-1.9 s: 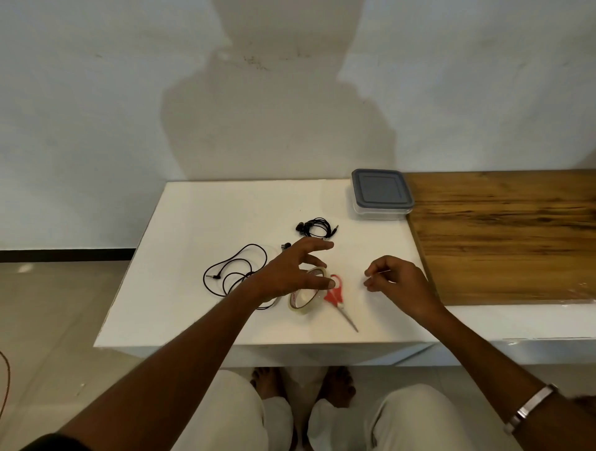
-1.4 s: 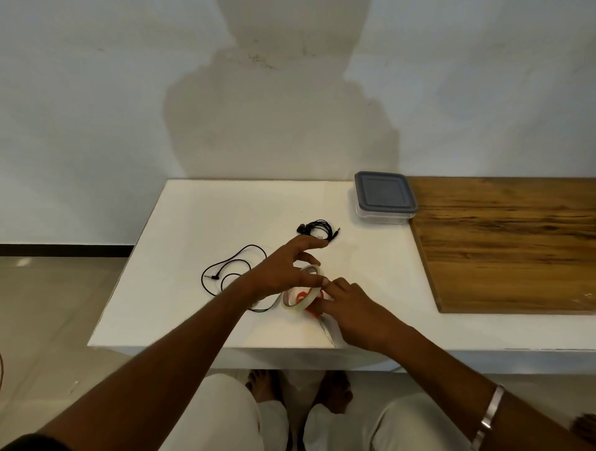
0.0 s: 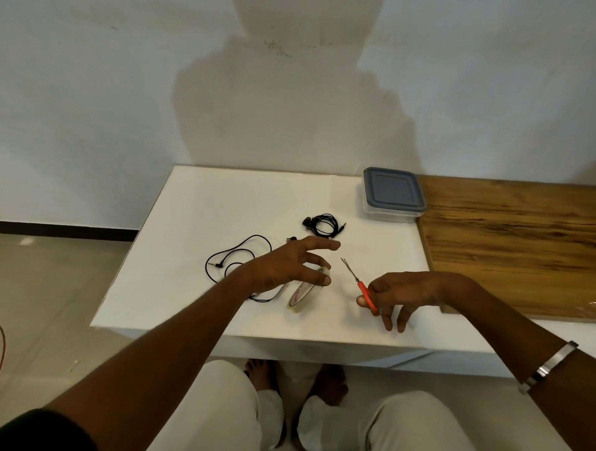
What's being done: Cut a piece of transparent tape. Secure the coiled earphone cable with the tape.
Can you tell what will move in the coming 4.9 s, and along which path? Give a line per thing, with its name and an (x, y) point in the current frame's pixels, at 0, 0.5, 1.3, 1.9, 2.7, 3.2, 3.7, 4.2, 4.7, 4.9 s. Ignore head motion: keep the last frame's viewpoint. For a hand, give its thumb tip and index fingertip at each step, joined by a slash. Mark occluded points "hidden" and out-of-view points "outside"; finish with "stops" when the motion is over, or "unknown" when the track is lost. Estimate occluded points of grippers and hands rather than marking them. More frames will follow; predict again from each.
red-handled scissors: (360, 285) (353, 293) (360, 297) (393, 270) (405, 272) stops
roll of transparent tape: (307, 289) (305, 299) (307, 300) (307, 294) (320, 282) (325, 272) (340, 264) (344, 262) (336, 277) (342, 279)
left hand: (329, 284)/(341, 248) (326, 290)/(348, 265) (328, 295)/(352, 268) (331, 285)/(343, 248) (341, 257)/(331, 228) (329, 240)/(316, 220) (328, 233)/(333, 206) (333, 236)/(323, 211) (341, 256)/(320, 243) (335, 263)/(316, 243)
right hand: (358, 304)/(367, 311) (357, 307)/(363, 320) (363, 310)/(374, 323) (397, 279)/(417, 279) (333, 273)/(325, 274) (336, 268)/(328, 272) (336, 261)/(334, 262) (339, 257)/(338, 259) (351, 254)/(339, 279) (357, 255)/(349, 281)

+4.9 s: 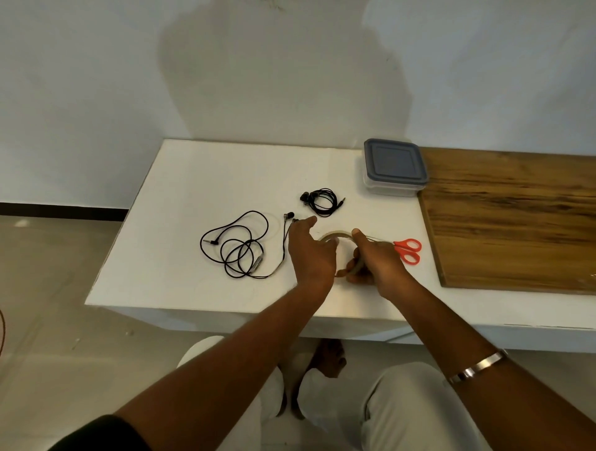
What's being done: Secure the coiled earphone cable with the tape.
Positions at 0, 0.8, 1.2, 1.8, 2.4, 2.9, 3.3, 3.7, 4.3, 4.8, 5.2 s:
black earphones with straight plug: (322, 202) (322, 202) (322, 202) (322, 202) (333, 199) (329, 201) (332, 207) (334, 204) (322, 191) (315, 193) (317, 196)
piece of transparent tape: hidden (313, 201) (319, 200) (328, 200) (354, 207) (353, 202) (354, 206) (362, 205) (360, 205) (331, 185) (319, 177)
left hand: (333, 238)/(314, 218) (305, 225)/(316, 201) (309, 228)/(315, 190) (309, 221)/(319, 195) (331, 207)/(329, 201) (318, 195)/(321, 193) (337, 220)/(328, 211) (317, 225)/(320, 220) (314, 198)/(319, 192) (307, 182)/(316, 185) (311, 181)/(321, 184)
right hand: (357, 230)/(348, 256) (345, 208)/(349, 222) (331, 201)/(325, 199) (337, 201)/(336, 198) (358, 211)/(357, 202) (356, 209)/(354, 197) (359, 211)/(357, 200) (367, 210)/(364, 200) (363, 210)/(360, 200) (332, 185)/(330, 183) (322, 177)/(320, 173)

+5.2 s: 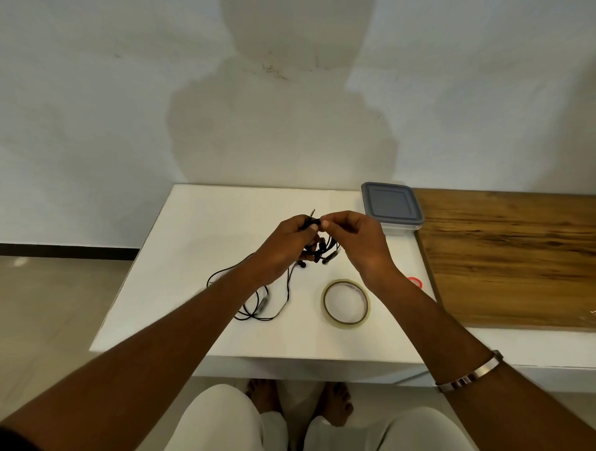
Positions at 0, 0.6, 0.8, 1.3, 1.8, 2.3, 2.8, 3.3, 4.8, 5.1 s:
black earphones with straight plug: (320, 241) (318, 242) (319, 242) (318, 252) (318, 254) (320, 253) (320, 255) (314, 262) (311, 242) (325, 202)
left hand: (314, 226)/(323, 228) (317, 229)/(322, 232) (319, 230)/(321, 234) (316, 239)/(317, 243) (314, 240)/(315, 245) (317, 240)/(318, 245) (320, 245)/(318, 242) (315, 251)/(312, 246) (311, 241)/(312, 232) (269, 215)/(267, 205)
right hand: (325, 222)/(322, 219) (325, 225)/(323, 219) (325, 226)/(322, 221) (324, 231)/(325, 227) (325, 242)/(319, 234) (329, 238)/(324, 232) (330, 241)/(326, 237) (324, 252)/(319, 253) (325, 233)/(317, 228) (339, 207)/(340, 206)

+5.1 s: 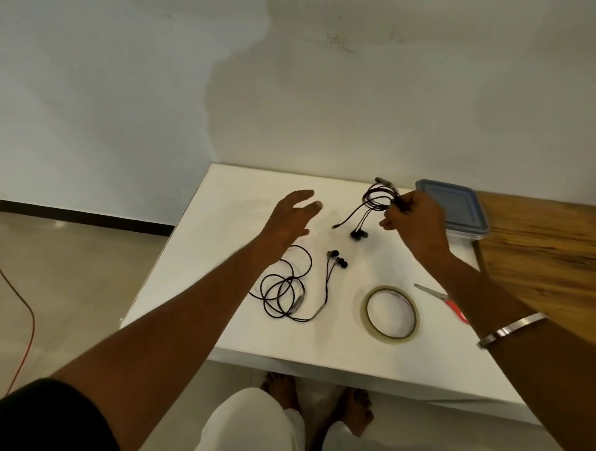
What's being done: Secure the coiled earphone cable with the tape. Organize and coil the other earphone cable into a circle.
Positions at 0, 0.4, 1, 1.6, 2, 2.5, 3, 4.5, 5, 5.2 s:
black earphones with straight plug: (377, 198) (360, 209) (347, 213) (332, 217) (306, 218) stops
black earphones with angled plug: (289, 288) (289, 288) (281, 282) (281, 284) (278, 289) (277, 293) (277, 298) (277, 279) (295, 286) (297, 280)
left hand: (314, 207)/(312, 196) (260, 247)/(264, 243) (263, 263)/(265, 255) (266, 271)/(269, 262) (266, 275)/(273, 267) (279, 260)/(281, 251) (272, 250)/(274, 247) (300, 197)/(318, 192) (327, 217)/(331, 170) (318, 213)/(319, 220)
right hand: (393, 206)/(394, 204) (371, 214)/(374, 214) (373, 226)/(362, 210) (339, 212)/(338, 208) (316, 211)/(315, 217) (297, 225)/(297, 220) (306, 250)/(307, 252) (324, 206)/(306, 187) (326, 206)/(320, 204) (362, 198)/(357, 199)

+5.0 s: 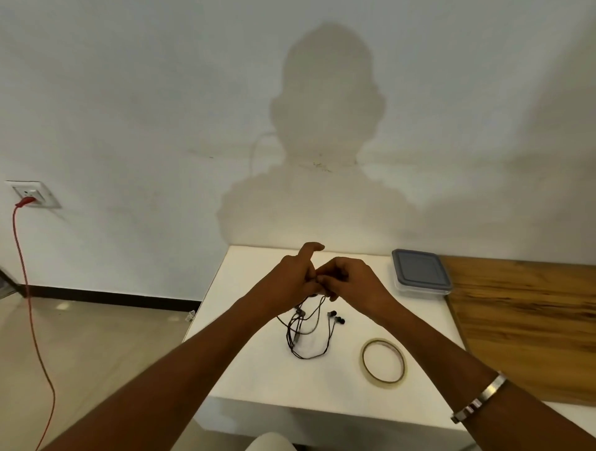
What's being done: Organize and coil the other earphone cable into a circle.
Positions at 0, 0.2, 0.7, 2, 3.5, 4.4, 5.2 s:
black earphones with angled plug: (305, 325) (306, 323) (309, 332) (310, 319) (317, 313) (341, 321) (336, 326)
left hand: (324, 282)/(323, 251) (317, 280)/(318, 285) (327, 281)/(322, 293) (311, 286)/(309, 298) (291, 292)/(295, 290) (343, 286)/(340, 262) (322, 273)/(323, 288)
right hand: (322, 275)/(318, 274) (346, 268)/(343, 269) (332, 286)/(328, 290) (364, 270)/(359, 273) (386, 262)/(380, 266) (358, 267)/(348, 270) (349, 299)/(339, 270)

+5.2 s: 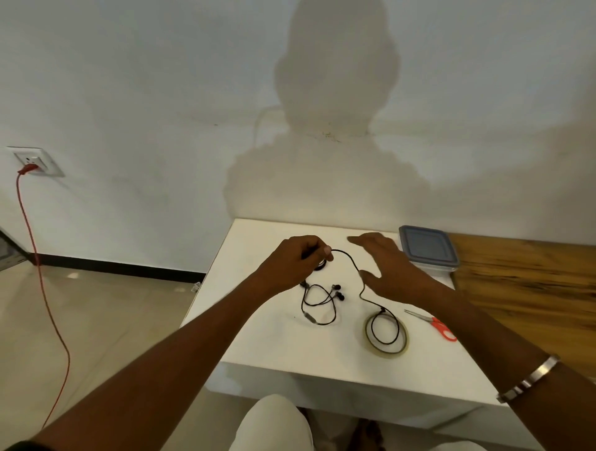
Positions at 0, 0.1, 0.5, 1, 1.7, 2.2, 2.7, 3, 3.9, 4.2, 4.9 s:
black earphones with angled plug: (341, 298) (335, 299) (341, 291) (338, 297) (355, 306) (360, 292) (355, 306) (367, 309) (363, 301) (363, 286) (363, 310)
left hand: (329, 245)/(329, 260) (330, 245)/(329, 260) (315, 262)/(309, 278) (332, 259)/(326, 274) (330, 257)/(325, 274) (311, 258)/(310, 275) (323, 258)/(324, 276) (315, 263)/(318, 278) (326, 241)/(340, 245) (320, 251)/(335, 253) (339, 268)/(353, 284)
right hand: (354, 272)/(345, 243) (333, 270)/(323, 251) (388, 226)/(379, 235) (333, 276)/(325, 258) (346, 276)/(342, 239) (387, 236)/(380, 243) (329, 284)/(323, 247) (343, 255)/(338, 263) (337, 286)/(330, 297) (317, 294)/(312, 305) (342, 257)/(345, 266)

